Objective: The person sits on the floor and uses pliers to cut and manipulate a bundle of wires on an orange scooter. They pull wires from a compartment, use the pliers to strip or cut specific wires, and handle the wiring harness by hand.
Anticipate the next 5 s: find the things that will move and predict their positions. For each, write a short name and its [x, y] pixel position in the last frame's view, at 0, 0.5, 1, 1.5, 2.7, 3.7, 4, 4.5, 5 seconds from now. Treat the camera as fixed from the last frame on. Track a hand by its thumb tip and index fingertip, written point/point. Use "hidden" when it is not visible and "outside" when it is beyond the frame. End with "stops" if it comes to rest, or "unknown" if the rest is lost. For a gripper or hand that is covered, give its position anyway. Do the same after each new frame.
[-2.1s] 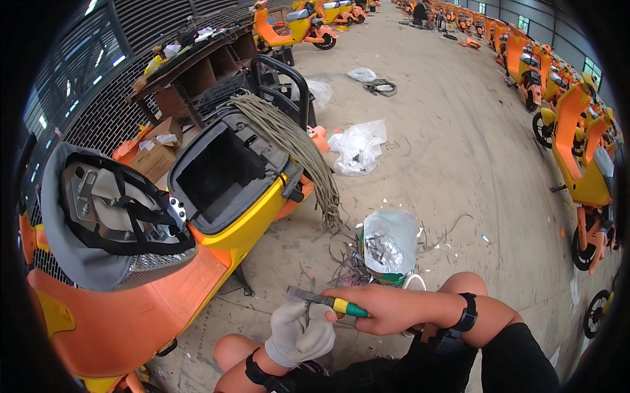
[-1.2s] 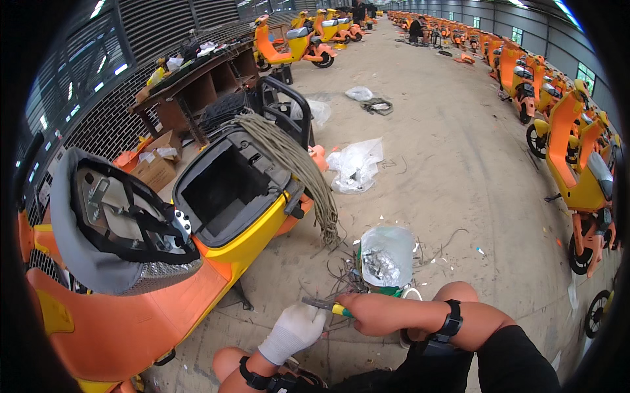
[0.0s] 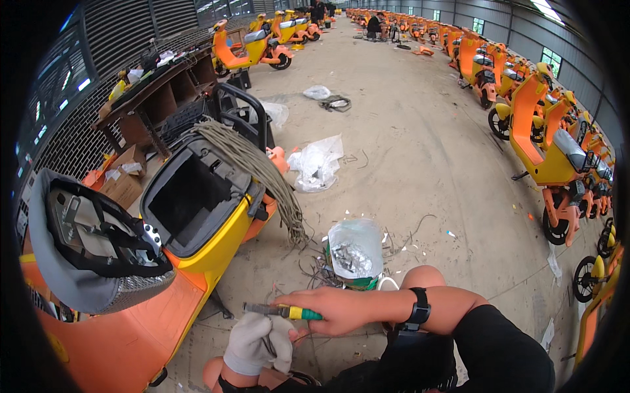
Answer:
green and yellow handled pliers: [293, 312] [295, 306] [297, 303] [295, 301] [332, 250] [308, 231] [311, 251] [301, 261] [307, 262]
long thin grey wire: [271, 339] [308, 332] [306, 323] [296, 328] hidden hidden hidden hidden hidden
left hand: [259, 318]/[292, 329] [279, 315]/[275, 317] [281, 307]/[277, 312] [281, 304]/[288, 313] [290, 297]/[287, 295] [250, 266]/[251, 257] [231, 276]/[227, 267] [63, 236]/[42, 212] [71, 234]/[55, 203]
right hand: [311, 322]/[275, 301] [318, 319]/[295, 296] [319, 316]/[299, 296] [314, 314]/[291, 293] [336, 256]/[324, 248] [304, 237]/[297, 231] [308, 254]/[303, 250] [291, 254]/[290, 252] [297, 261]/[296, 259]

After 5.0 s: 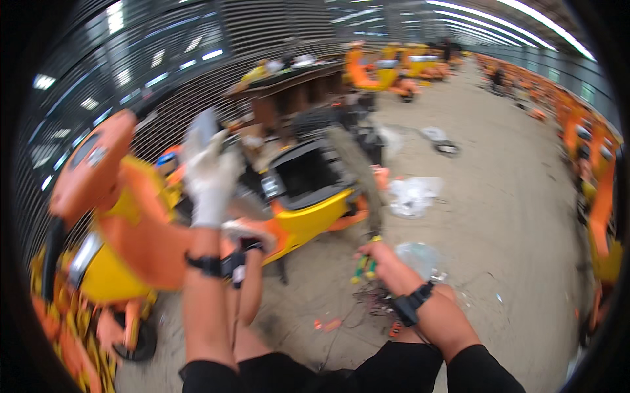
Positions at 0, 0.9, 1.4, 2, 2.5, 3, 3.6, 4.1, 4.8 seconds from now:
green and yellow handled pliers: [370, 253] [380, 268] [382, 278] [349, 313] [344, 333] [343, 335] [347, 341] [346, 343] [341, 335]
left hand: [228, 153]/[223, 132] [274, 296]/[272, 289] [303, 307]/[309, 305] [331, 322]/[328, 312] [323, 330]/[332, 336] [322, 332]/[331, 337] [338, 339]/[342, 345] [341, 338]/[341, 341] [321, 327]/[329, 334]
right hand: [363, 250]/[363, 248] [371, 272]/[371, 273] [378, 290]/[373, 287] [354, 326]/[346, 310] [354, 345]/[338, 328] [351, 347]/[336, 328] [354, 351]/[347, 341] [351, 355]/[349, 346] [348, 348]/[336, 329]

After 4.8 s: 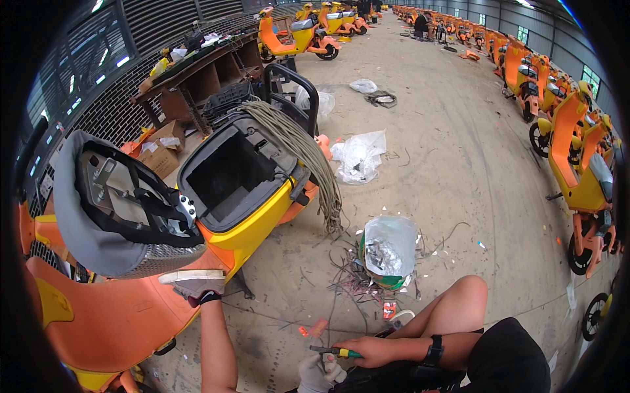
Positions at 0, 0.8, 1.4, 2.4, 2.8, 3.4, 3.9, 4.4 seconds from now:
green and yellow handled pliers: [342, 352] [348, 348] [348, 352] [343, 354] [348, 347] [354, 346] [351, 349] [347, 348]
left hand: [315, 351]/[328, 358] [336, 348]/[329, 344] [320, 354]/[338, 360] [328, 360]/[332, 356] [330, 349]/[339, 353] [335, 349]/[347, 352] [327, 349]/[344, 353] [335, 354]/[336, 357]
right hand: [355, 362]/[332, 347] [362, 356]/[346, 344] [357, 359]/[336, 344] [361, 361]/[341, 350] [363, 356]/[347, 340] [368, 355]/[352, 342] [362, 358]/[343, 350] [362, 358]/[345, 346]

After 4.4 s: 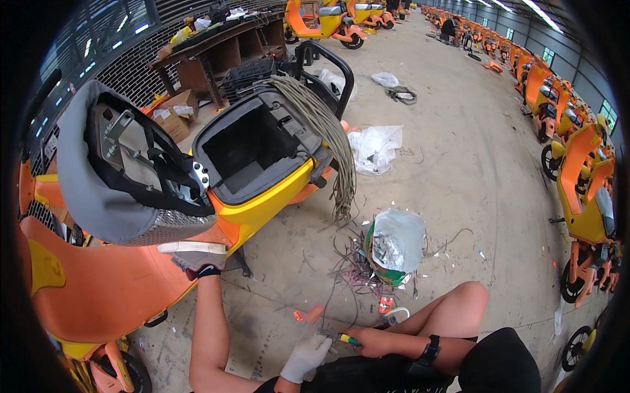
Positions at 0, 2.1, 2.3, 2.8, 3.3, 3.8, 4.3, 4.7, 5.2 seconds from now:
green and yellow handled pliers: [344, 338] [345, 340] [342, 341] [342, 354] [344, 354] [343, 343] [344, 343] [343, 337] [335, 337]
long thin grey wire: [327, 305] [329, 306] [328, 308] [327, 315] [323, 318] [327, 309] [328, 308] [331, 303] [340, 300]
left hand: [331, 343]/[331, 346] [331, 344]/[334, 346] [322, 343]/[334, 346] [320, 355]/[336, 357] [334, 364]/[344, 360] [334, 347]/[342, 351] [341, 346]/[337, 340] [338, 342]/[335, 334] [317, 336]/[330, 337]
right hand: [358, 350]/[342, 336] [357, 351]/[347, 339] [351, 351]/[334, 335] [348, 360]/[328, 346] [350, 360]/[329, 348] [354, 350]/[335, 336] [355, 353]/[351, 343] [351, 349]/[350, 340] [343, 348]/[327, 333]

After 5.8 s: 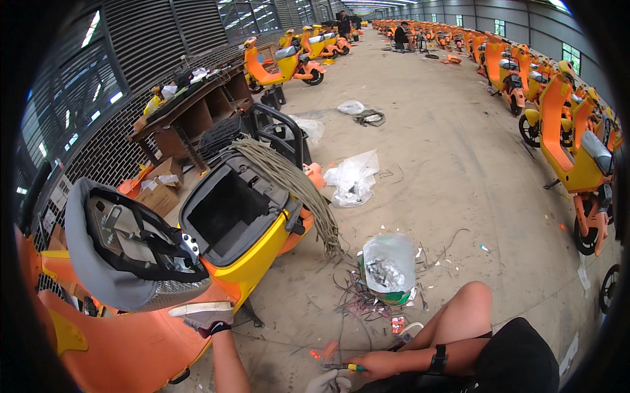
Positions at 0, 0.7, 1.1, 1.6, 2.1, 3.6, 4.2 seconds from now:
right hand: [362, 375]/[343, 365] [368, 374]/[360, 366] [366, 378]/[363, 370] [361, 375]/[346, 366] [358, 378]/[337, 369] [365, 373]/[356, 364] [358, 379]/[340, 370]

